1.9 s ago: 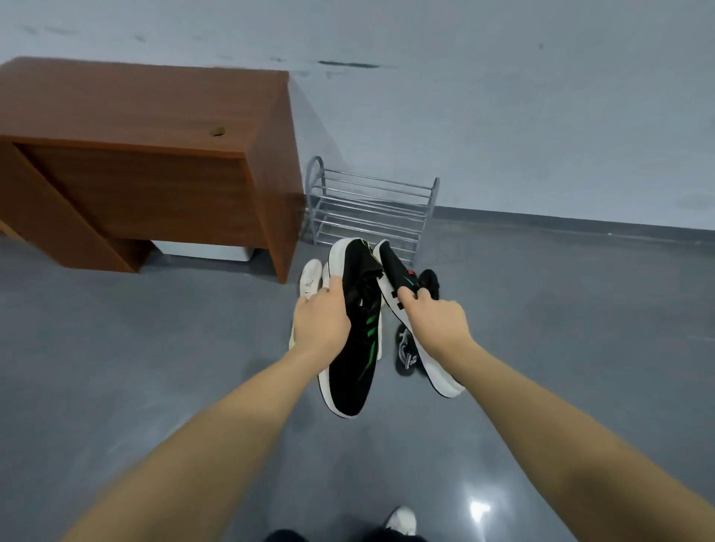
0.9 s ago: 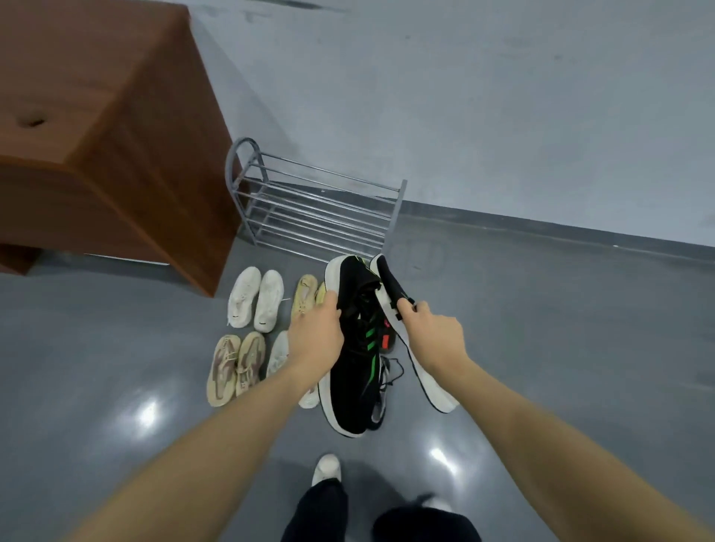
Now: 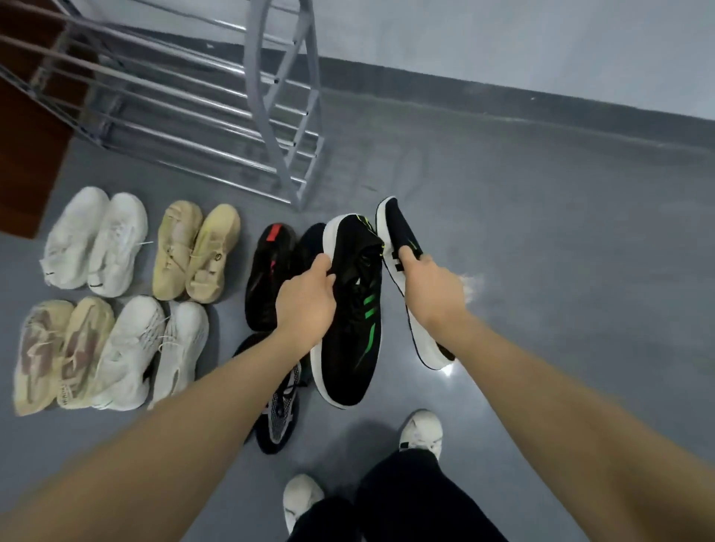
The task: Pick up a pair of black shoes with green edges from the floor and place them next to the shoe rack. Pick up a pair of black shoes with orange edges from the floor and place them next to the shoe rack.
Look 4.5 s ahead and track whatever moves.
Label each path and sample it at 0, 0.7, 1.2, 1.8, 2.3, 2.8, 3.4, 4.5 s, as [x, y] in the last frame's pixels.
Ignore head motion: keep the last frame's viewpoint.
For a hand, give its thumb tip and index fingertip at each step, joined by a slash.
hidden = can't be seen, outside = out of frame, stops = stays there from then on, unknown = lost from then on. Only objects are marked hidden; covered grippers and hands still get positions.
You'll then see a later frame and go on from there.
black shoe with green stripes: [350, 311] [369, 302] [374, 293] [369, 291] [356, 323] [356, 323] hidden hidden
black shoe with green stripes: [411, 284] [408, 298] [410, 294] [409, 292] [403, 313] [403, 313] hidden hidden
left hand: [325, 269]/[321, 277] [357, 277]/[355, 282] [360, 270]/[360, 272] [358, 281]/[356, 263] [204, 277]/[208, 259] unknown
right hand: [425, 278]/[409, 254] [406, 286]/[405, 280] [405, 277]/[408, 273] [381, 277]/[385, 264] [276, 258]/[270, 241] unknown

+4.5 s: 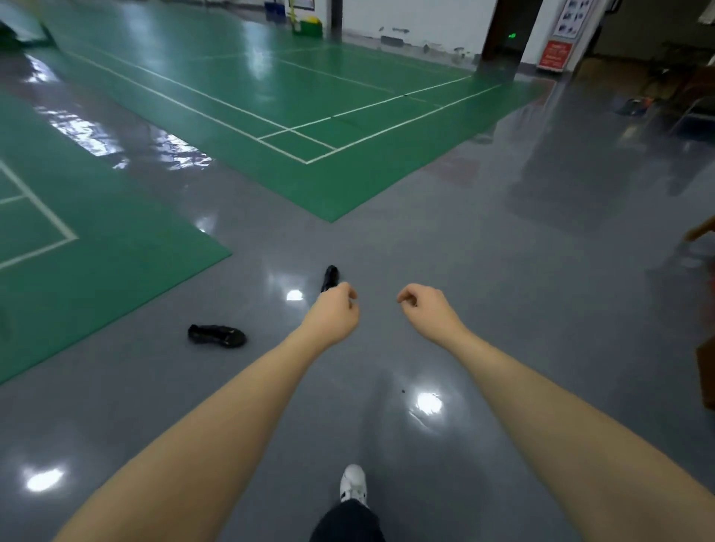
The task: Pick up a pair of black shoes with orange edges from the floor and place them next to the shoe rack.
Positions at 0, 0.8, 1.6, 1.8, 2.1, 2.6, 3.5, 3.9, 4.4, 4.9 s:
black shoe with orange marks: [217, 335] [217, 335] [217, 335] [217, 335] [217, 335] [216, 336] [241, 256] [270, 229] [288, 226] [302, 252]
left hand: [353, 300]/[353, 295] [224, 218]/[224, 218] [164, 242]/[165, 243] [174, 263]/[176, 264] [192, 304]/[193, 304] [205, 328]/[203, 321] [230, 244]/[229, 243] [261, 218]/[262, 216] [278, 212]/[277, 217] [293, 245]/[292, 249]
right hand: [410, 302]/[399, 303] [269, 216]/[263, 223] [200, 246]/[197, 250] [208, 267]/[205, 271] [217, 307]/[219, 309] [223, 329]/[218, 327] [246, 250]/[242, 247] [277, 225]/[274, 220] [294, 220]/[298, 214] [319, 265]/[325, 266]

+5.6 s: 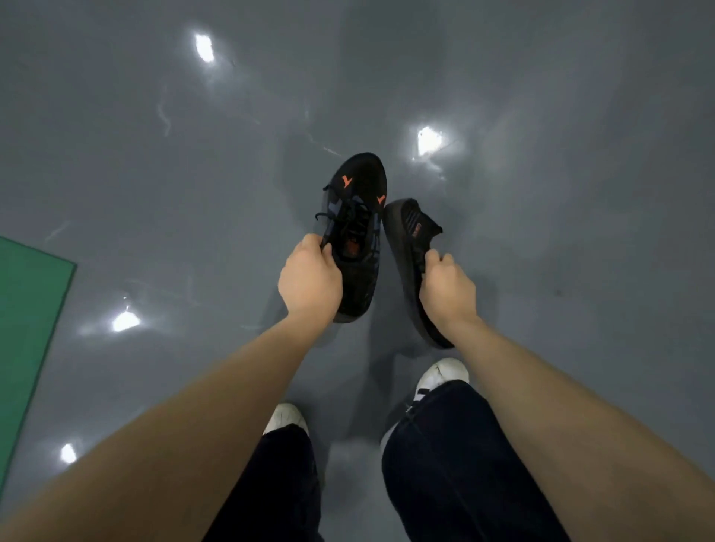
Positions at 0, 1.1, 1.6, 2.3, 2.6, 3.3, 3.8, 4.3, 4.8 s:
black shoe with orange marks: [420, 272] hidden hidden hidden hidden hidden hidden hidden outside

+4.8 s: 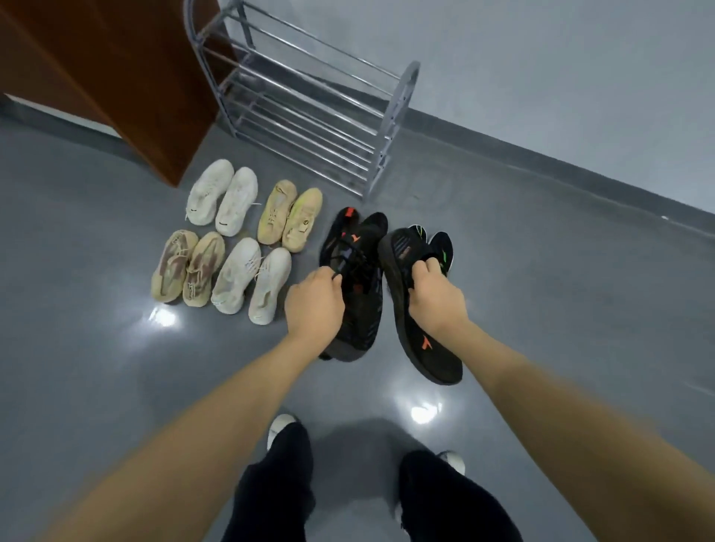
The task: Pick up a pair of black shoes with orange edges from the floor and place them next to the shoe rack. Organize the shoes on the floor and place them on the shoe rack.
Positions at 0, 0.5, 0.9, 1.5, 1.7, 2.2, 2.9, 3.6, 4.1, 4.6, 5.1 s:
black shoe with orange marks: [357, 288] [395, 333] [386, 346] [385, 353] [385, 353] [385, 353] [383, 338] [391, 351] [385, 346] [386, 345] [381, 342]
black shoe with orange marks: [419, 306] [422, 323] [415, 343] [418, 345] [430, 341] [425, 330] [421, 331] [411, 355] [412, 353] stops
left hand: [336, 272]/[330, 286] [382, 313]/[377, 320] [371, 334]/[366, 338] [398, 322]/[410, 302] [403, 327]/[414, 307] [417, 350]/[411, 339] [385, 337]/[379, 329] [395, 347]/[390, 345] [393, 347]/[390, 339] [398, 344]/[392, 340] [385, 329]/[381, 323]
right hand: [418, 291]/[419, 280] [418, 314]/[420, 312] [411, 330]/[413, 321] [416, 331]/[417, 336] [421, 336]/[420, 340] [432, 337]/[425, 335] [430, 338]/[432, 331] [429, 349]/[427, 347] [430, 350]/[428, 345] [424, 352]/[422, 347] [402, 335]/[405, 330]

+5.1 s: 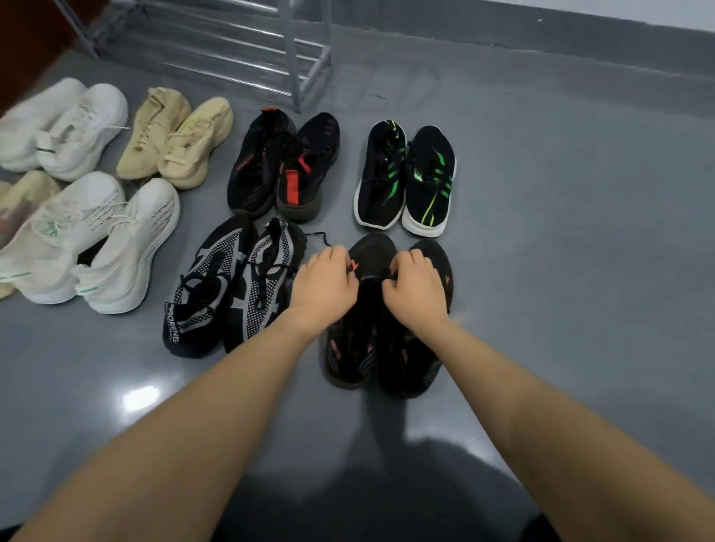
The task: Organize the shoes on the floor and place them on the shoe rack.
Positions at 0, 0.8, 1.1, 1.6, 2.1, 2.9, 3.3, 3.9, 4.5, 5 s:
black and grey mesh sneaker: [266, 282] [233, 286] [227, 283] [260, 236] [244, 281] [239, 287] [226, 280] [210, 265] stops
left hand: [352, 268]/[344, 260] [223, 301]/[226, 269] [233, 289]/[235, 281] [254, 259]/[251, 241] [219, 260]/[217, 226] [213, 292]/[219, 270] [191, 249]/[195, 246] [70, 164]/[77, 168] [58, 196]/[61, 193] [79, 228]/[82, 223]
right hand: [392, 279]/[396, 269] [268, 278]/[249, 269] [270, 270]/[256, 272] [296, 255]/[280, 240] [264, 251]/[263, 232] [241, 260]/[250, 253] [226, 239]/[238, 238] [146, 166]/[151, 177] [115, 188]/[139, 192] [120, 219]/[163, 207]

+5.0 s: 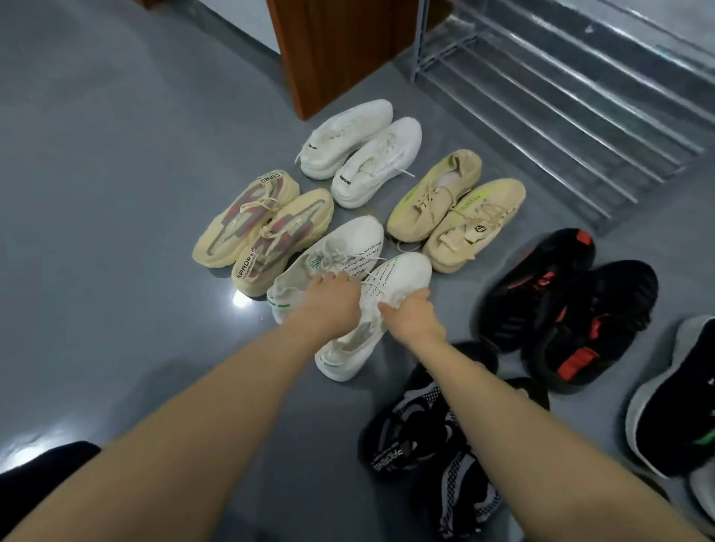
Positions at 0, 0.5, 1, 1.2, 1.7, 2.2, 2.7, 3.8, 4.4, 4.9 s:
white sneaker with green accents: [372, 316] [374, 309] [347, 249] [317, 226] [281, 226] [318, 254] [337, 290] [337, 302] [326, 303] [326, 295]
white sneaker with green accents: [324, 266] [324, 266] [324, 266] [324, 266] [329, 278] [356, 306] [375, 334] [373, 340] stops
left hand: [350, 298]/[349, 285] [367, 315]/[360, 284] [318, 235]/[341, 209] [288, 202]/[304, 188] [249, 211]/[261, 186] [297, 231]/[310, 214] [314, 267]/[325, 260] [317, 287]/[334, 274] [300, 266]/[309, 252] [264, 238]/[267, 214]
right hand: [382, 300]/[418, 296] [403, 305]/[402, 293] [374, 245]/[377, 227] [354, 213]/[347, 210] [314, 282]/[351, 273] [375, 305]/[378, 297] [390, 344]/[409, 310] [374, 321]/[379, 293] [350, 287]/[350, 261] [285, 235]/[295, 232]

